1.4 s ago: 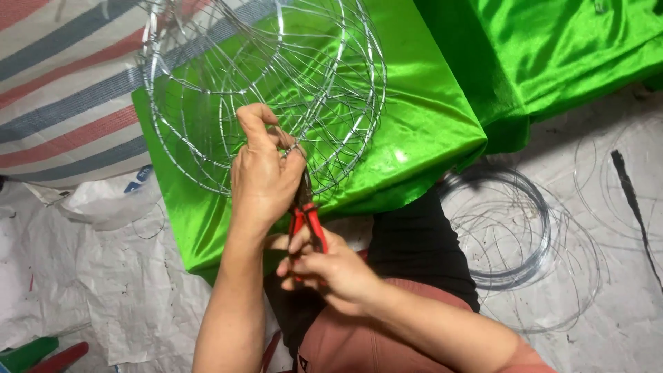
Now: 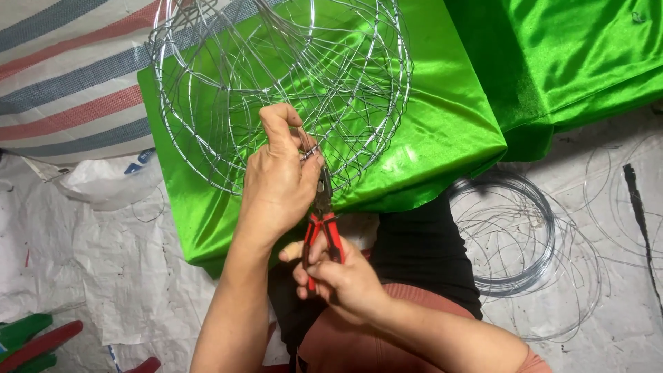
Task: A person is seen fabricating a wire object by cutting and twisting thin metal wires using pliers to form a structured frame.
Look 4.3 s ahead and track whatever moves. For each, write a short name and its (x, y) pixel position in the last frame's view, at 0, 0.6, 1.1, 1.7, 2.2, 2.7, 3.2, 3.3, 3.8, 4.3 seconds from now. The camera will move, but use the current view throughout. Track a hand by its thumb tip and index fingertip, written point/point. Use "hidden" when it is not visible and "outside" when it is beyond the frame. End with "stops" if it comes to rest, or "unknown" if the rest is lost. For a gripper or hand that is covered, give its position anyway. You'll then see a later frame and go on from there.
red and black pliers: (323, 225) (403, 217) (418, 146) (431, 151) stops
left hand: (315, 156)/(296, 125) (302, 155)/(294, 117) (301, 155)/(296, 117) (308, 157)/(297, 118) (308, 159)/(298, 124) (310, 158)/(303, 123) (309, 166)/(300, 117) (300, 184)/(287, 147) (321, 217)/(320, 197) (315, 202)/(317, 176)
right hand: (307, 272)/(315, 261) (387, 252)/(385, 224) (402, 160)/(416, 141) (328, 162)/(342, 152) (316, 169)/(344, 156) (321, 161)/(344, 159) (333, 177)/(349, 152) (363, 183)/(370, 164) (350, 203)/(354, 186) (351, 191)/(350, 176)

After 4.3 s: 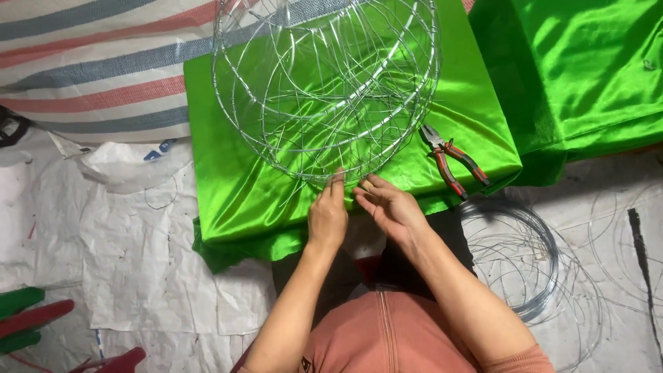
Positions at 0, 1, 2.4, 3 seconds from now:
silver wire frame: (325, 75) (327, 67) (346, 57) (346, 51)
left hand: (335, 195)/(341, 170) (354, 178)/(354, 167) (366, 183)/(363, 188) (366, 179)/(353, 168)
right hand: (371, 189)/(370, 177) (375, 161)/(375, 169) (367, 179)/(357, 169) (373, 172)/(362, 163)

